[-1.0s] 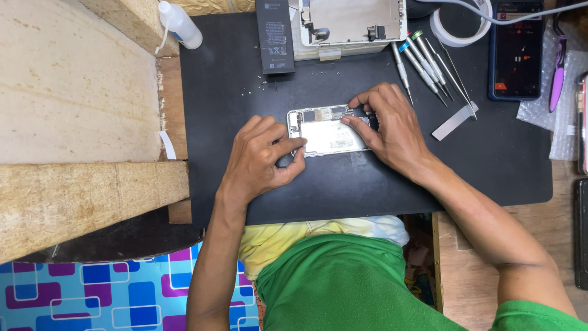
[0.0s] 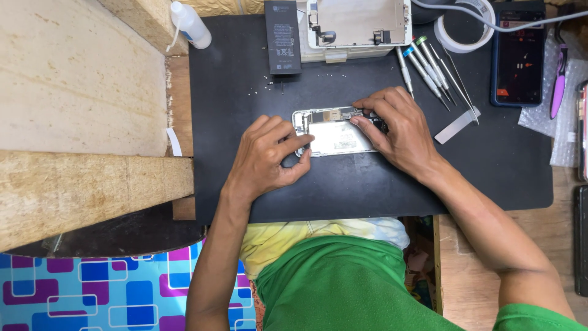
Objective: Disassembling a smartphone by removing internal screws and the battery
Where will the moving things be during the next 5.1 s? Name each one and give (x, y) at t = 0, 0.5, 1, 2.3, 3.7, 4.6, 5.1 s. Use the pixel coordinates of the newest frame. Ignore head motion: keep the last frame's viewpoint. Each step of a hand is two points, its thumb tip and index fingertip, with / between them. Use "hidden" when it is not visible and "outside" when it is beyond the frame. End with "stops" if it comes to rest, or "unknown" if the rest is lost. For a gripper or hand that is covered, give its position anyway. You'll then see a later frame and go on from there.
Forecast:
narrow phone logic board: (341, 115) (339, 116) (341, 114) (341, 114) (352, 104) (345, 104) (312, 20)
left hand: (312, 148)/(313, 141) (318, 155)/(312, 141) (317, 152)/(313, 142) (318, 150)/(313, 143) (322, 147)/(322, 134) (308, 140)/(311, 137) (300, 125)/(293, 113)
right hand: (353, 117)/(354, 105) (354, 118)/(356, 105) (366, 122)/(355, 105) (358, 127)/(361, 119) (369, 102)/(368, 88) (364, 114)/(361, 96) (329, 25)/(329, 9)

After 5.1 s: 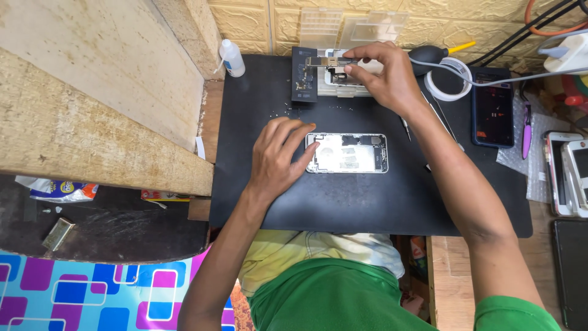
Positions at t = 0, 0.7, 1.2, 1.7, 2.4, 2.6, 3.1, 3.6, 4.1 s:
left hand: (317, 139)/(312, 128) (319, 146)/(316, 143) (319, 147)/(316, 145) (312, 141)/(311, 138) (326, 175)/(323, 131) stops
right hand: (345, 67)/(345, 56) (339, 67)/(339, 54) (336, 64)/(334, 53) (348, 63)/(349, 48) (375, 177)/(383, 127) (375, 176)/(384, 127) (444, 126)/(449, 109) (403, 127)/(414, 120) (418, 112)/(422, 107)

